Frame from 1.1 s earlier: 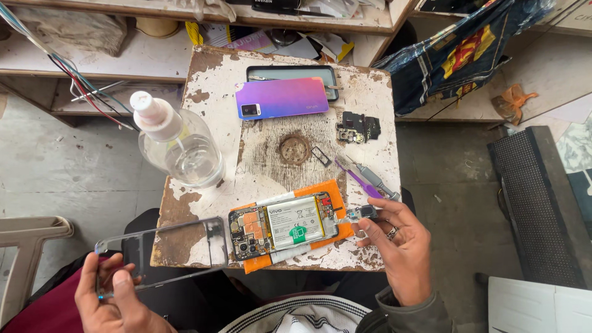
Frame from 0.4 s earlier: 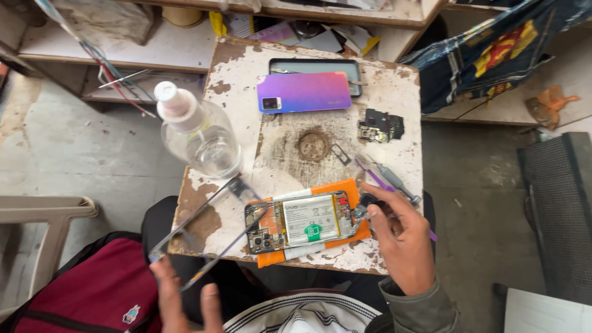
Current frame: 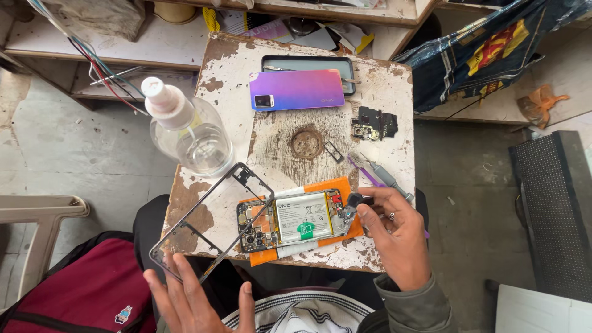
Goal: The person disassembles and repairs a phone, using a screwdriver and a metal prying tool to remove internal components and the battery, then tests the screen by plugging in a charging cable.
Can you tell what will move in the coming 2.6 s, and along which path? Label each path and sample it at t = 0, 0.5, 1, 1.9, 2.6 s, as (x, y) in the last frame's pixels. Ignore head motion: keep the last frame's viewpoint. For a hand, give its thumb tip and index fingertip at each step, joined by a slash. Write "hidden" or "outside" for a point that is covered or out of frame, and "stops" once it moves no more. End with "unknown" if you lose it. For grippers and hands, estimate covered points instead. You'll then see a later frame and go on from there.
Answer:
gray phone midframe: (213, 225) (251, 184) stops
small black phone speaker module: (352, 204) (346, 207) (334, 204) (338, 204) (339, 218)
left hand: (242, 286)/(177, 259) (276, 248)/(206, 205) (295, 256)/(280, 225) (327, 246)/(322, 213) (327, 245)/(320, 212)
right hand: (359, 208)/(358, 191) (354, 208)/(350, 189) (339, 203)/(336, 186) (341, 206)/(341, 190) (346, 221)/(350, 226)

